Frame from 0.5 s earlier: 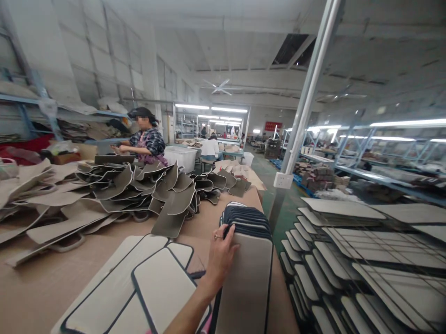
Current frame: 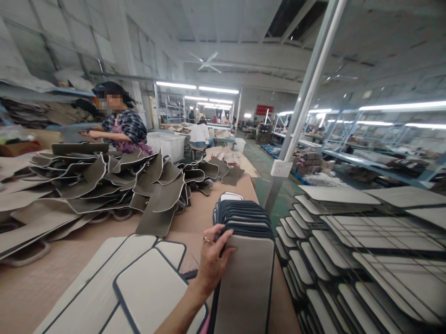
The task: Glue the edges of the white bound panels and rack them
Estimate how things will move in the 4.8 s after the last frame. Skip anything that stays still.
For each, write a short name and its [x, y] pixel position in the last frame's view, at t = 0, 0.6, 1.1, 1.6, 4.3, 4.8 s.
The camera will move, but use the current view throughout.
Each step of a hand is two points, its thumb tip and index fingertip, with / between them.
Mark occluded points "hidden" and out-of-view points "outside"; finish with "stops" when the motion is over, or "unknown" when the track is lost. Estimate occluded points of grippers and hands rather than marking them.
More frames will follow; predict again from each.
glue squeeze bottle with red nozzle: hidden [406, 274] [342, 260] [318, 279] [319, 294] [341, 283]
white panel with dark bound edge: [244, 289] outside outside outside [135, 278] [177, 300]
left hand: [228, 242]/[232, 231] [230, 281]/[233, 260] [215, 327]/[230, 307] [194, 309]/[215, 290] outside outside

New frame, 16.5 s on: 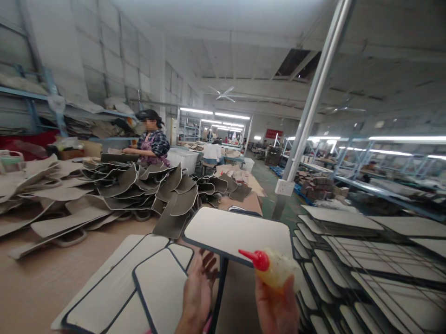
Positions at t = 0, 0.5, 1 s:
glue squeeze bottle with red nozzle: [277, 269] [290, 274] [305, 280]
white panel with dark bound edge: [237, 237] [225, 254] [183, 270]
left hand: [204, 259]/[205, 252] [223, 235]/[221, 208] [201, 241]/[210, 224]

